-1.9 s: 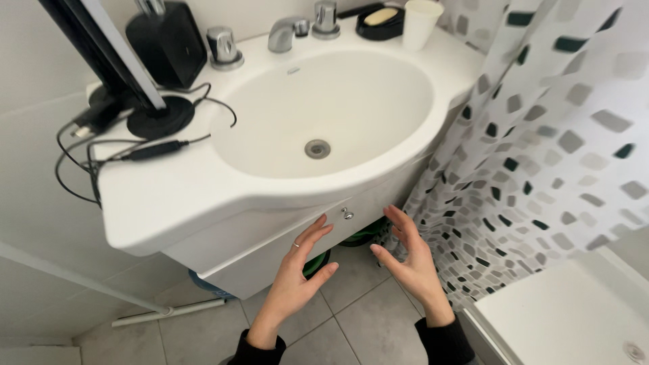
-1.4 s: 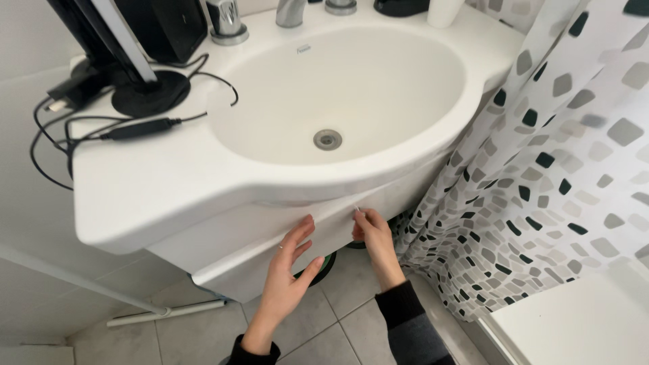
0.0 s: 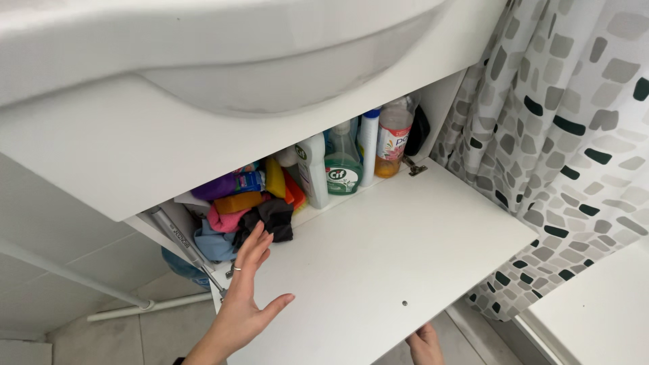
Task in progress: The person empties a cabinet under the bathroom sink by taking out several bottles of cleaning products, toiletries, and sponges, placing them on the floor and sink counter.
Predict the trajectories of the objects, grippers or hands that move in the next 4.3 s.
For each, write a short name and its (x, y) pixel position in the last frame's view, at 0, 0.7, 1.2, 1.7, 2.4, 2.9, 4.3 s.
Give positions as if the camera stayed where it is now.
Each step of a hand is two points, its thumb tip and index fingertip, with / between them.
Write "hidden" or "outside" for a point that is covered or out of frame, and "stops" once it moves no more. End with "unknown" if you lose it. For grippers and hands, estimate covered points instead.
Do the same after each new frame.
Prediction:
white Cif bottle with green cap: (313, 170) (313, 170) (313, 170) (313, 170) (313, 170) (308, 160) (528, 303)
left hand: (294, 296)/(271, 236) (336, 255)/(310, 185) (405, 204)/(391, 128) (335, 212)/(326, 164) (305, 186)/(274, 147) (306, 197)/(285, 152) (474, 338)/(521, 305)
right hand: (405, 321)/(403, 310) (470, 307)/(471, 309) (490, 195)/(550, 130) (376, 202)/(420, 152) (298, 189)/(330, 152) (298, 176)/(313, 165) (505, 334)/(547, 321)

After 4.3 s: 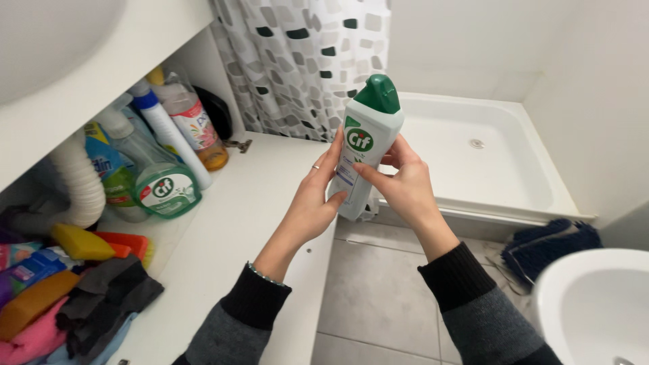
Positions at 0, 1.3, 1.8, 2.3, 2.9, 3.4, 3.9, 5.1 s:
white Cif bottle with green cap: (366, 147) (328, 120) (328, 120) (328, 120) (328, 120) (328, 120) (328, 120) (338, 126)
green Cif spray bottle: (152, 172) (135, 161) (142, 163) (158, 165) (194, 161) (258, 164) (274, 155) (288, 151)
white spray bottle with blue nozzle: (170, 135) (170, 135) (158, 133) (172, 125) (219, 140) (307, 147) (307, 143) (312, 135)
left hand: (345, 195)/(340, 126) (147, 159)/(96, 157) (153, 152)/(118, 154) (177, 166)/(144, 160) (211, 164)/(178, 149) (271, 164)/(252, 145) (287, 160)/(267, 143) (305, 173)/(274, 142)
right hand: (357, 166)/(371, 131) (163, 153)/(171, 122) (163, 150)/(166, 131) (174, 132)/(179, 112) (228, 156)/(233, 137) (311, 169)/(319, 151) (304, 166)/(315, 146) (300, 153)/(327, 114)

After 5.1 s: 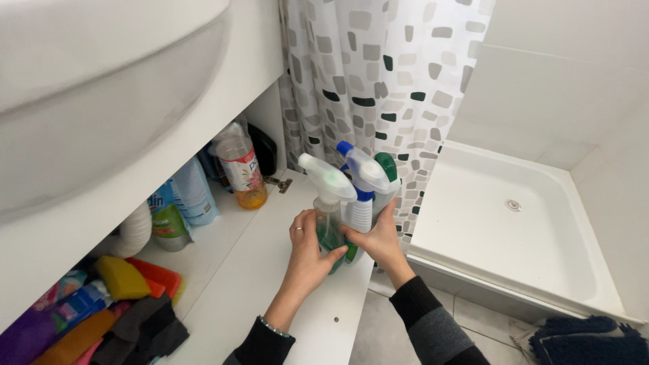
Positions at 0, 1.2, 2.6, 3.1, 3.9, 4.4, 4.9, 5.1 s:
white Cif bottle with green cap: (384, 193) (392, 199) (472, 309) (467, 310) (468, 309) (460, 312) stops
green Cif spray bottle: (329, 218) (347, 212) (435, 299) (431, 300) (429, 296) (417, 306) stops
white spray bottle with blue nozzle: (359, 208) (370, 231) (458, 303) (456, 304) (455, 301) (462, 307) stops
left hand: (345, 251)/(317, 210) (378, 235)/(352, 216) (452, 317)/(448, 290) (451, 319)/(445, 289) (436, 314)/(434, 281) (429, 249)/(432, 222) (255, 186)/(230, 170) (219, 208)/(182, 190)
right hand: (344, 227)/(379, 189) (383, 228)/(393, 194) (461, 313)/(472, 299) (459, 314)/(471, 299) (464, 310)/(473, 292) (449, 274)/(468, 242) (270, 210)/(284, 162) (231, 200)/(255, 154)

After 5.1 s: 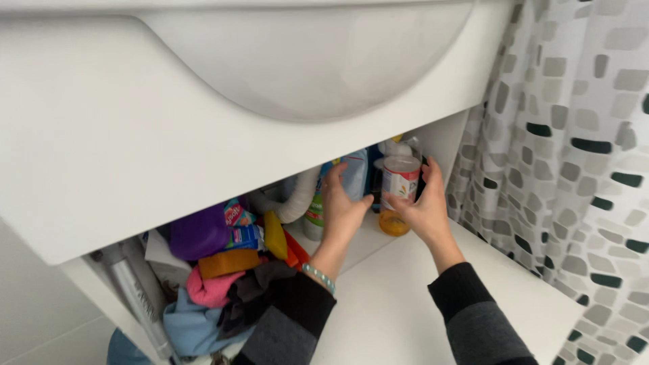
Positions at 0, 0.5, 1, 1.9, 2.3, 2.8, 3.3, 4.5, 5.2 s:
clear bottle with pink label and orange liquid: (400, 186) (401, 188) (578, 250) outside outside stops
blue and green Ayudín refill pouch: (317, 203) (317, 203) (317, 203) (317, 203) (317, 203) (317, 203) (314, 195) (615, 294) outside
light blue refill pouch: (353, 174) (353, 174) (353, 174) (353, 174) (353, 174) (353, 174) (341, 187) outside outside
left hand: (373, 197)/(346, 164) (375, 204)/(351, 169) (550, 264)/(535, 218) outside outside (529, 231)/(507, 193) (335, 222)/(292, 208) (609, 349)/(558, 286) outside
right hand: (386, 196)/(432, 157) (384, 189)/(416, 173) (564, 273)/(610, 244) outside outside (557, 312)/outside (329, 207)/(353, 178) (635, 345)/outside outside

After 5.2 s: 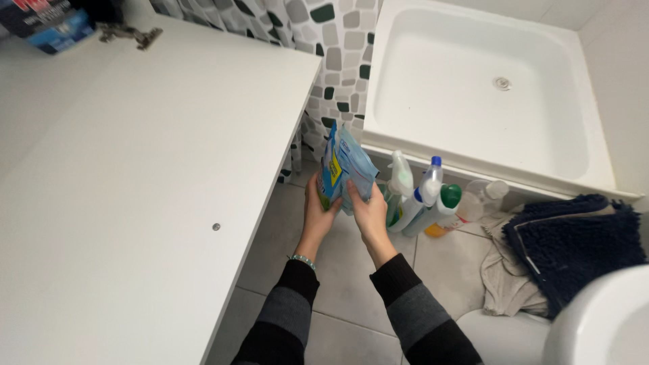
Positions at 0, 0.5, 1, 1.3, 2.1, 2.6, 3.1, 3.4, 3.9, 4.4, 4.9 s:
blue and green Ayudín refill pouch: (331, 170) (342, 175) (320, 181) stops
light blue refill pouch: (356, 167) (357, 171) (306, 182) stops
blue and green Ayudín refill pouch: outside outside outside outside hidden hidden outside outside outside outside (390, 158)
left hand: (341, 199)/(322, 170) (339, 197)/(328, 170) (353, 177)/(317, 141) (75, 10)/outside outside outside outside outside outside outside outside
right hand: (350, 182)/(355, 172) (350, 189)/(360, 178) (367, 147)/(395, 118) outside outside outside outside outside outside outside (370, 179)/(383, 156)

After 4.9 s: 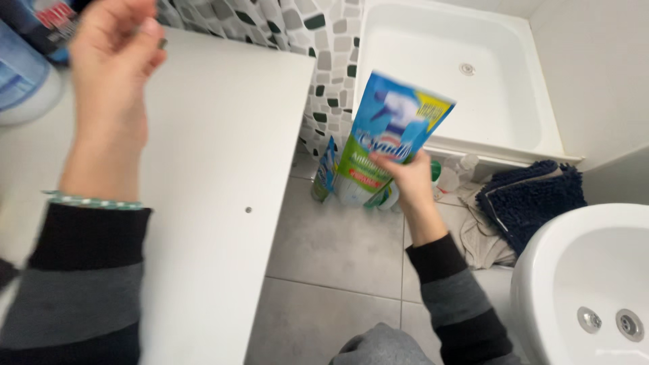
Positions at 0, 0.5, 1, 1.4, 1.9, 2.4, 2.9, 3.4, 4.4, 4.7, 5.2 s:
blue and green Ayudín refill pouch: (387, 142) (361, 198) (354, 196) (353, 185) (347, 186) stops
white bleach jug with blue cap: (20, 79) (20, 79) (20, 79) (20, 79) (20, 79) (20, 79) outside (24, 44) outside (454, 32) (490, 191)
left hand: (159, 21)/(151, 7) (284, 109)/(276, 81) (312, 182)/(314, 124) (298, 179)/(297, 121) (289, 170)/(288, 104) (78, 55)/outside outside outside (361, 50)/outside (529, 130)/(430, 0) (528, 251)/(502, 165)
right hand: (374, 158)/(382, 141) (362, 204)/(366, 196) (352, 200)/(361, 192) (349, 185)/(360, 177) (353, 167)/(386, 157) (257, 53)/outside outside outside outside outside (602, 200)/(578, 190)

